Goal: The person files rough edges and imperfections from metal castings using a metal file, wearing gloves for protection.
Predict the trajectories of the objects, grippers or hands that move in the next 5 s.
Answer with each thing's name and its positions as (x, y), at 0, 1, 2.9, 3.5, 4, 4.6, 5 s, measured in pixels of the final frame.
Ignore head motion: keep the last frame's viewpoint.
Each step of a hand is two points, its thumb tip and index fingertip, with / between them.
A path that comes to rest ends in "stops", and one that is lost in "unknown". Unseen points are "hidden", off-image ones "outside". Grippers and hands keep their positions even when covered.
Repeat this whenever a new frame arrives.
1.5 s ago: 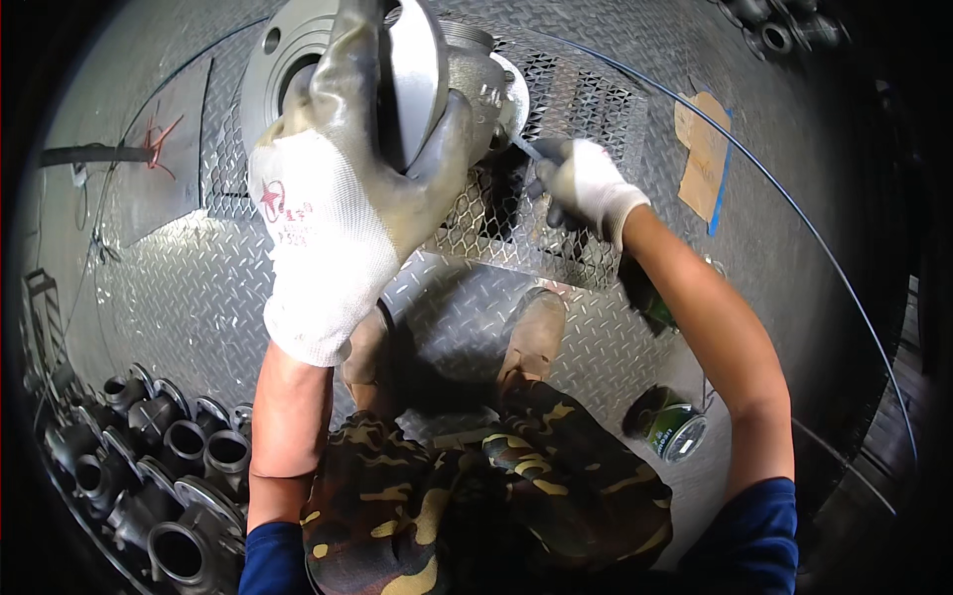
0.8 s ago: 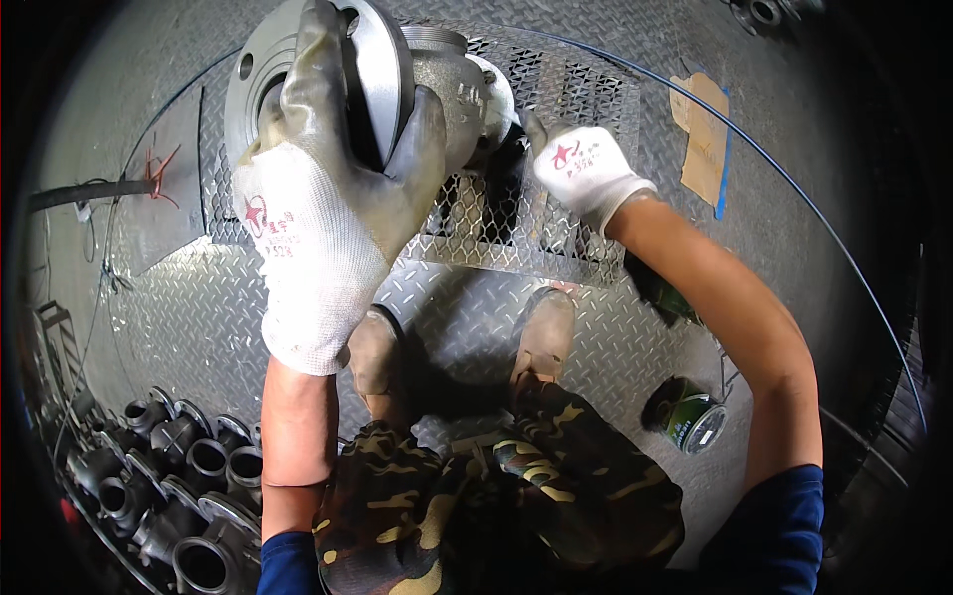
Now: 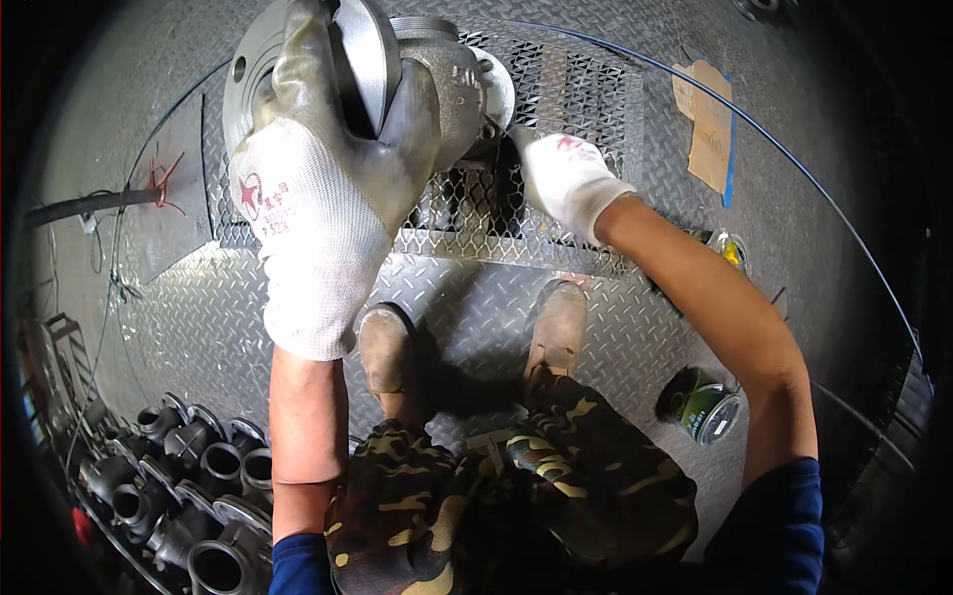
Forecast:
flanged metal valve casting: (410, 89) (394, 83) (441, 97) (403, 132) (325, 144) (358, 180) (365, 182)
thin flat metal file: (508, 134) (504, 131) (699, 287) (563, 135) (482, 65) (520, 99) (519, 82)
left hand: (419, 80)/(335, 12) (449, 64)/outside (381, 52)/outside (320, 218)/(249, 154) (233, 194)/(190, 181) (241, 237)/(200, 200) (225, 266)/(237, 234)
right hand: (540, 167)/(526, 141) (530, 148)/(522, 160) (698, 301)/(681, 294) (560, 161)/(544, 155) (479, 89)/(480, 87) (513, 120)/(511, 131) (509, 108)/(500, 113)

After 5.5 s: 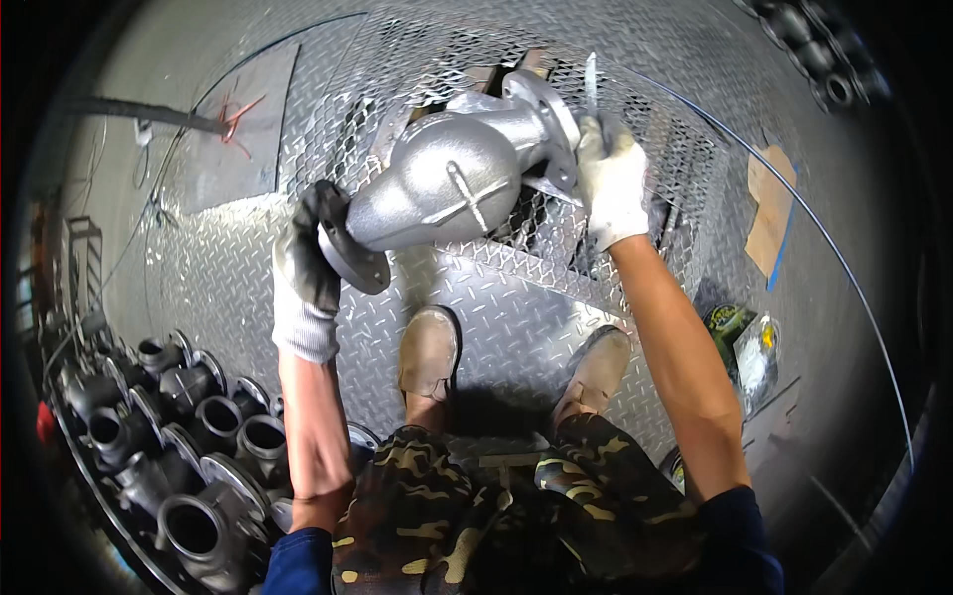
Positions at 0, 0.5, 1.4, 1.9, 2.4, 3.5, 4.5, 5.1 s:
flanged metal valve casting: (444, 178) (426, 164) (485, 118) (469, 95) (435, 134) (405, 171) (522, 151) (505, 165)
thin flat metal file: (591, 94) (553, 67) (601, 140) (591, 125) (596, 119) (581, 126) (644, 210) (593, 214)
left hand: (298, 204)/(321, 189) (315, 218)/(318, 199) (476, 94)/(395, 12) (458, 72)/(336, 26) (319, 121)/(285, 115) (268, 218)/(285, 189) (427, 151)/(396, 61) (417, 207)/(353, 133)
right hand: (584, 121)/(588, 117) (554, 88)/(551, 96) (598, 148)/(587, 147) (585, 136)/(571, 137) (585, 137)/(574, 143) (576, 151)/(569, 148) (639, 231)/(624, 228) (595, 257)/(612, 217)

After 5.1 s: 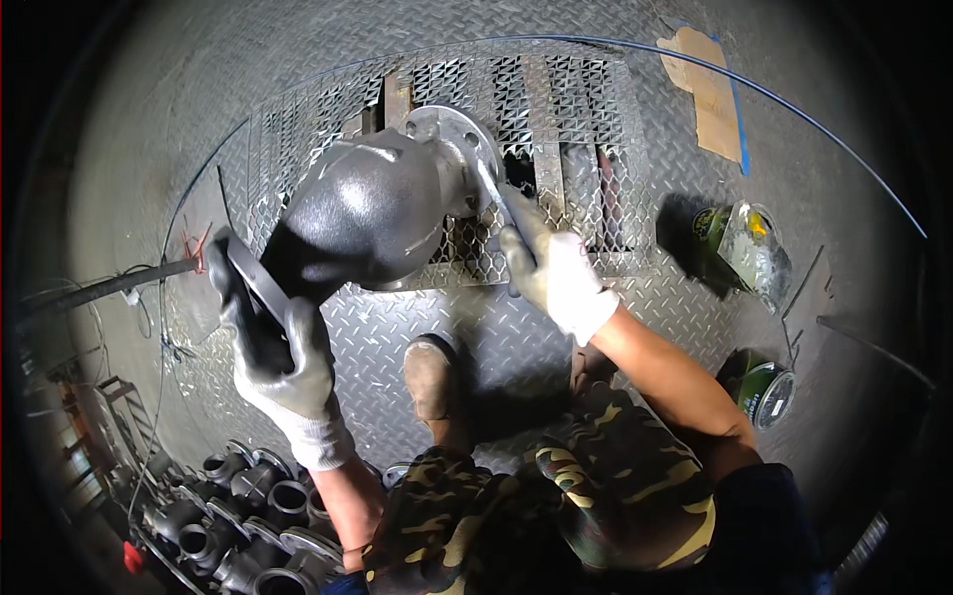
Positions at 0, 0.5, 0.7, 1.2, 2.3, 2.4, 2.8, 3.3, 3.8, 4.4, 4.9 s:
flanged metal valve casting: (360, 216) (339, 226) (342, 221) (358, 228) (368, 237) (365, 235) (365, 238) (364, 240) (358, 242) (338, 231) (328, 190)
thin flat metal file: (496, 198) (523, 160) (512, 161) (461, 179) (452, 182) (466, 181) (458, 180) (455, 175) (429, 175) (487, 104) (456, 88)
left hand: (305, 288)/(241, 260) (262, 311)/(219, 280) (259, 295)/(212, 261) (281, 334)/(241, 313) (302, 347)/(276, 328) (301, 345)/(277, 325) (300, 347)/(280, 331) (296, 346)/(285, 326) (290, 345)/(282, 316) (276, 332)/(270, 308) (259, 263)/(213, 250)
right hand: (516, 236)/(517, 191) (528, 193)/(521, 184) (522, 199)/(519, 175) (485, 235)/(476, 186) (483, 217)/(480, 193) (485, 217)/(481, 193) (484, 215)/(477, 186) (479, 211)/(468, 179) (457, 220)/(450, 189) (496, 135)/(492, 135) (463, 109)/(465, 113)

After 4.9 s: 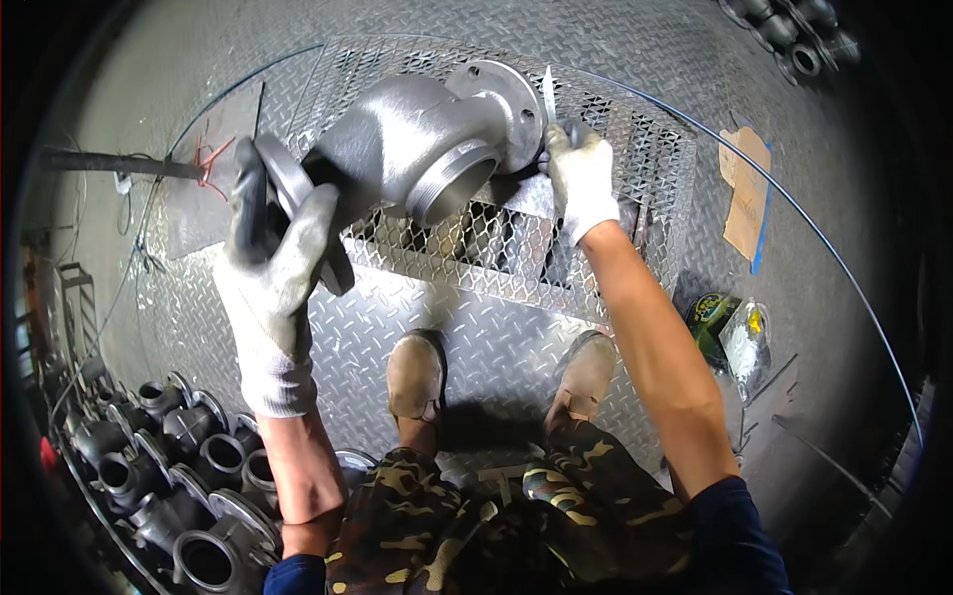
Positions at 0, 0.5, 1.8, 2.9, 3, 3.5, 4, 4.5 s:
flanged metal valve casting: (402, 149) (398, 194) (394, 193) (459, 136) (458, 135) (514, 135) (515, 144) (511, 148)
thin flat metal file: (549, 104) (549, 96) (572, 113) (566, 147) (567, 150) (650, 273) (718, 368) (711, 358)
left hand: (317, 195)/(253, 160) (267, 260)/(265, 221) (360, 256)/(267, 185) (431, 154)/(323, 117) (426, 154)/(319, 117) (443, 137)/(348, 64) (443, 138)/(350, 74) (457, 148)/(347, 86)
right hand: (549, 127)/(545, 130) (550, 129)/(552, 133) (577, 143)/(579, 144) (575, 156)/(571, 159) (574, 159)/(571, 156) (659, 300)/(659, 276) (714, 386)/(699, 381) (713, 361)/(701, 350)

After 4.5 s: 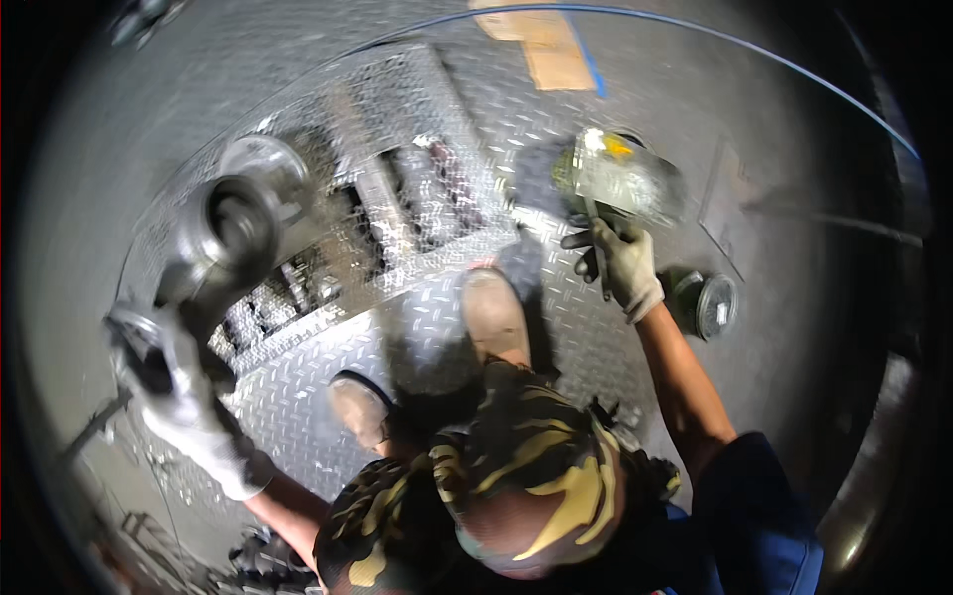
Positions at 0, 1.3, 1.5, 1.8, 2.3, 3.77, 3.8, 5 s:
flanged metal valve casting: (217, 253) (188, 251) (190, 247) (189, 247) (181, 249) (227, 327) (230, 326) (235, 287)
thin flat metal file: (594, 220) (307, 175) (316, 168) (306, 185) (302, 176) (223, 185) (226, 182) (237, 137)
left hand: (170, 314)/(122, 323) (189, 307)/(116, 320) (190, 303)/(118, 317) (184, 302)/(114, 318) (179, 300)/(108, 316) (210, 427)/(209, 400) (211, 420)/(210, 394) (195, 387)/(191, 362)
right hand: (595, 223)/(580, 219) (316, 183)/(332, 188) (327, 174)/(338, 181) (318, 195)/(330, 200) (315, 189)/(326, 188) (239, 197)/(244, 200) (246, 194)/(253, 199) (264, 152)/(273, 142)

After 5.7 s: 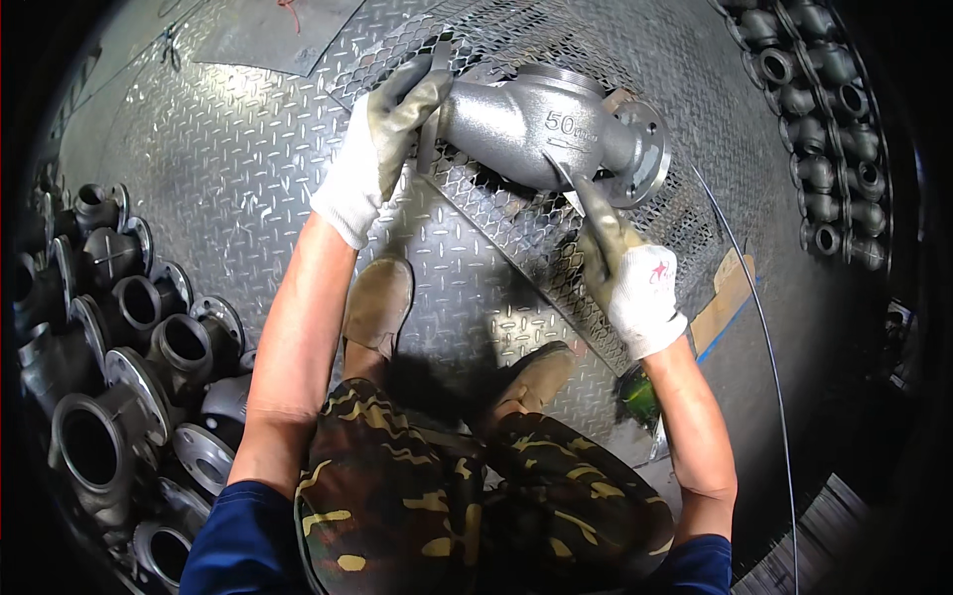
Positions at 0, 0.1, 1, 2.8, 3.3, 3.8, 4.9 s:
flanged metal valve casting: (539, 131) (539, 131) (553, 140) (541, 127) (542, 106) (545, 117) (556, 129)
thin flat metal file: (563, 174) (565, 167) (692, 180) hidden hidden (660, 95) (665, 240)
left hand: (432, 85)/(423, 70) (434, 81)/(422, 67) (432, 98)/(428, 74) (404, 54)/(429, 53) (430, 58)/(440, 52) (442, 68)/(448, 75) (446, 143)/(452, 111)
right hand: (596, 238)/(593, 179) (601, 233)/(589, 174) (679, 205)/(674, 199) (654, 113)/(644, 113) (647, 101)/(632, 102) (660, 134)/(653, 139) (659, 267)/(648, 261)

